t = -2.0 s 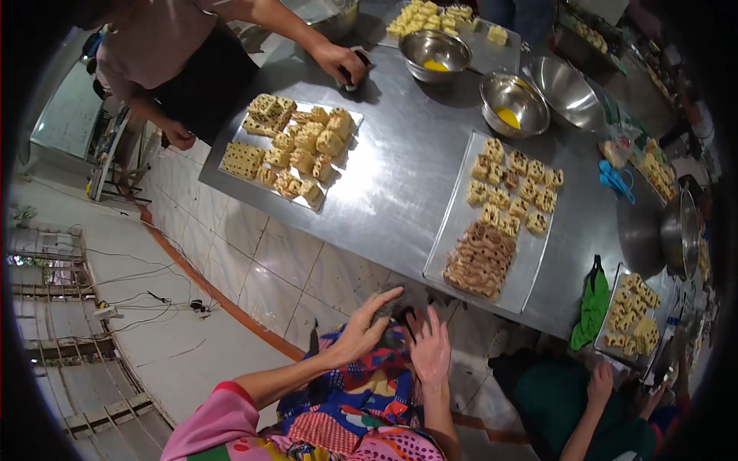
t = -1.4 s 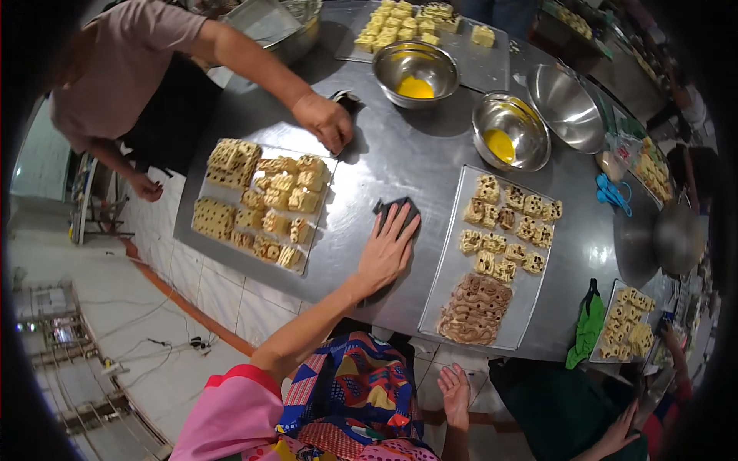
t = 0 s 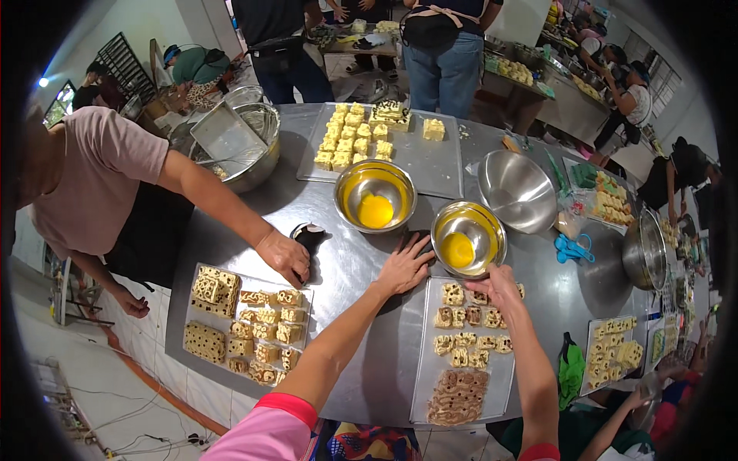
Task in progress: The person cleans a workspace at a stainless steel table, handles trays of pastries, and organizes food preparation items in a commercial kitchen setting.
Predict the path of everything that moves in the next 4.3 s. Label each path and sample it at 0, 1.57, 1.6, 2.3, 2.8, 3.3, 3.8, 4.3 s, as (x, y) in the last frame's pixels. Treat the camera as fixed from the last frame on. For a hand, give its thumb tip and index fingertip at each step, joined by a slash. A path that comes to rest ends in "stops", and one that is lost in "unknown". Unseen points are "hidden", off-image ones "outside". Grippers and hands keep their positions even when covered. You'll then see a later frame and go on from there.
dark gray cleaning cloth: (406, 248) (421, 225) (419, 228) (378, 263) (378, 260) (373, 239) (317, 212) (401, 212)
steel bowl with yellow liquid: (468, 240) (497, 276) (493, 272) (467, 239) stops
steel bowl with yellow liquid: (375, 196) (375, 196) (375, 196) (375, 196) (375, 196) (403, 145) (518, 199) (566, 265)
left hand: (426, 268)/(433, 251) (438, 234)/(443, 215) (434, 238)/(438, 218) (395, 273)/(396, 251) (400, 268)/(397, 252) (393, 244)/(393, 226) (327, 198)/(321, 183) (417, 214)/(413, 197)
right hand: (485, 257)/(475, 265) (525, 301)/(517, 301) (521, 294)/(511, 294) (495, 251)/(487, 257) (411, 223)/(404, 231) (433, 172)/(422, 178) (556, 231)/(552, 236) (590, 302)/(589, 301)

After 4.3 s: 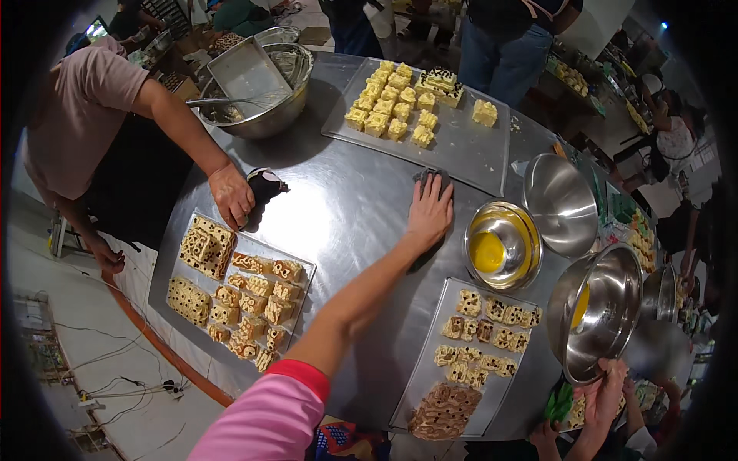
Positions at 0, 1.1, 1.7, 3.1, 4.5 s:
dark gray cleaning cloth: (431, 196) (367, 246) (304, 187) (370, 453) (348, 380)
steel bowl with yellow liquid: (596, 312) (404, 184) (412, 196) stops
left hand: (448, 203)/(449, 183) (392, 255)/(388, 230) (312, 163)/(300, 152) (359, 437)/(378, 435) (256, 399)/(269, 394)
right hand: (605, 358)/(604, 355) (429, 209)/(417, 211) (404, 306)/(402, 287) outside/(393, 445) (336, 396)/(339, 374)

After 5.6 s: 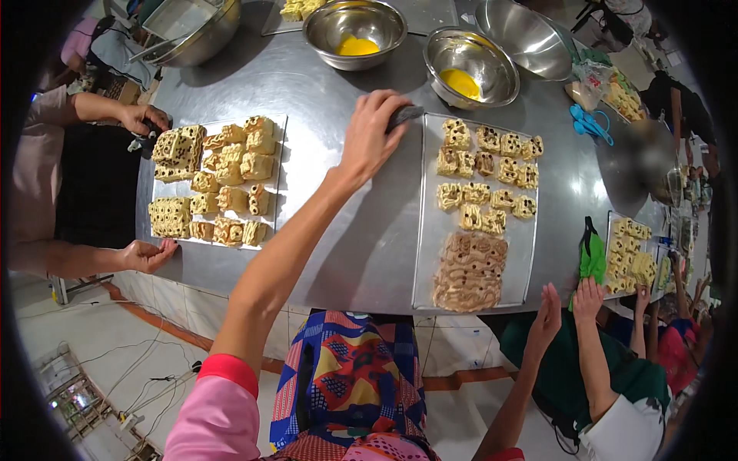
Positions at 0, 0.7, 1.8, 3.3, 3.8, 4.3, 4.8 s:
dark gray cleaning cloth: (401, 115) (395, 154) (298, 388) (328, 305) (453, 412) (516, 396) (543, 242)
left hand: (401, 124)/(402, 105) (399, 193)/(425, 169) (299, 392)/(301, 384) (329, 322)/(338, 307) (458, 366)/(496, 342) (491, 440)/(518, 431) (347, 260)/(361, 253)
right hand: (546, 300)/(549, 286) (530, 273)/(532, 262) (528, 258)/(529, 249) (557, 326)/(561, 310) (423, 450)/(478, 423) (524, 378)/(524, 362) (558, 310)/(568, 287)

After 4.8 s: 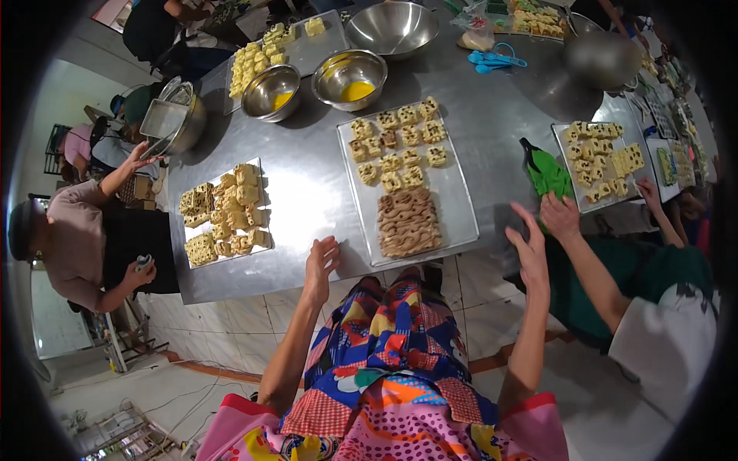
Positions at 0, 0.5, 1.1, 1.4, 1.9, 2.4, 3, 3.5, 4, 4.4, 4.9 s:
dark gray cleaning cloth: (463, 174) (450, 103) (469, 192) (480, 209) (495, 237) (409, 307) (309, 198) (350, 213) (395, 316) (491, 308) (510, 211)
left hand: (314, 240)/(331, 237) (331, 253)/(348, 254) (332, 250)/(349, 250) (333, 247)/(351, 248) (340, 245)/(360, 243) (357, 308)/(356, 277) (307, 200)/(301, 186) (359, 224)/(358, 205) (383, 300)/(398, 291) (447, 303)/(483, 312) (324, 269)/(357, 246)
right hand: (508, 228)/(514, 204) (455, 111)/(453, 92) (480, 204)/(473, 183) (509, 258)/(493, 245) (497, 247)/(496, 226) (420, 310)/(404, 281) (354, 313)/(344, 312) (434, 314)/(429, 302) (404, 340)/(404, 306) (494, 307)/(503, 287) (496, 224)/(504, 201)

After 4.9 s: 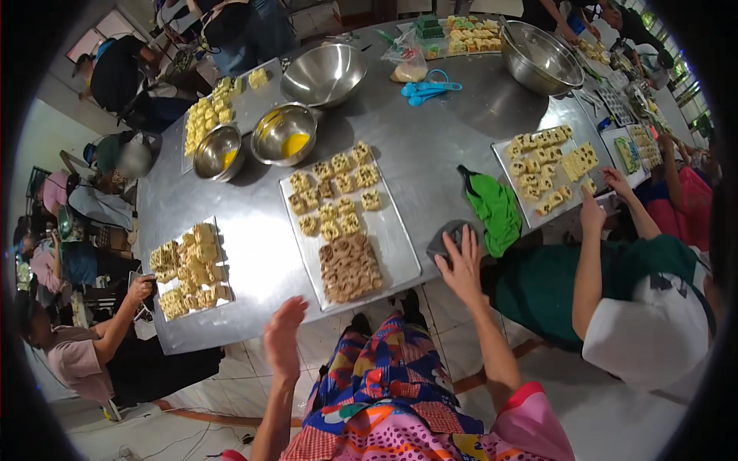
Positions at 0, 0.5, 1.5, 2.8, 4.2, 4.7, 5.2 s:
dark gray cleaning cloth: (451, 241) (421, 130) (472, 197) (477, 317) hidden (420, 362) (464, 336)
green cloth with black trim: (494, 211) (494, 211) (449, 166) (466, 148) stops
left hand: (267, 324)/(297, 300) (277, 299)/(290, 277) (447, 173)/(447, 161) (487, 323)/(483, 297) (281, 338)/(295, 334) (413, 363)/(427, 345) (474, 314)/(469, 288)
right hand: (438, 256)/(444, 232) (420, 137)/(416, 124) (473, 218)/(466, 200) (480, 315)/(480, 301) (405, 359)/(391, 350) (434, 340)/(412, 328) (470, 322)/(463, 304)

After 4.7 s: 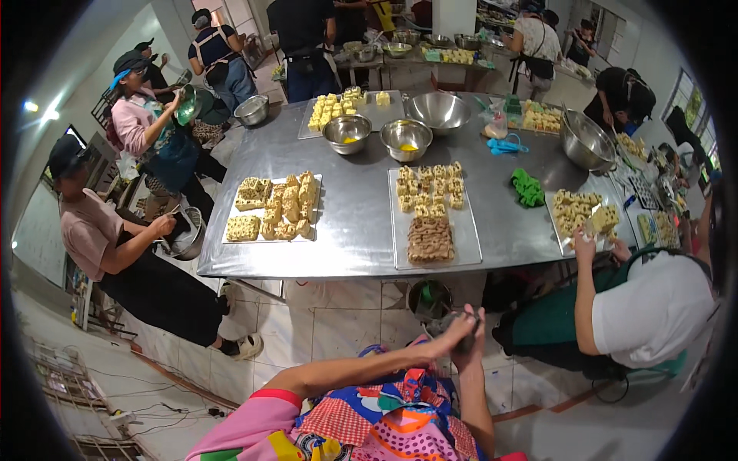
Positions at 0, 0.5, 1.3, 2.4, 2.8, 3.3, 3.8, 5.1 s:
dark gray cleaning cloth: (465, 334) (505, 319) (496, 248) (488, 282) (490, 280) (492, 281) (498, 280) (357, 207)
left hand: (464, 322)/(474, 318) (516, 297)/(512, 283) (363, 249)/(371, 256) (371, 231)/(380, 247) (373, 231)/(384, 248) (372, 232)/(386, 248) (377, 234)/(393, 250) (373, 208)/(372, 196)
right hand: (481, 314)/(462, 306) (513, 302)/(507, 291) (487, 261)/(490, 243) (489, 271)/(483, 269) (492, 267)/(488, 269) (494, 266)/(491, 269) (500, 266)/(497, 269) (396, 211)/(388, 214)

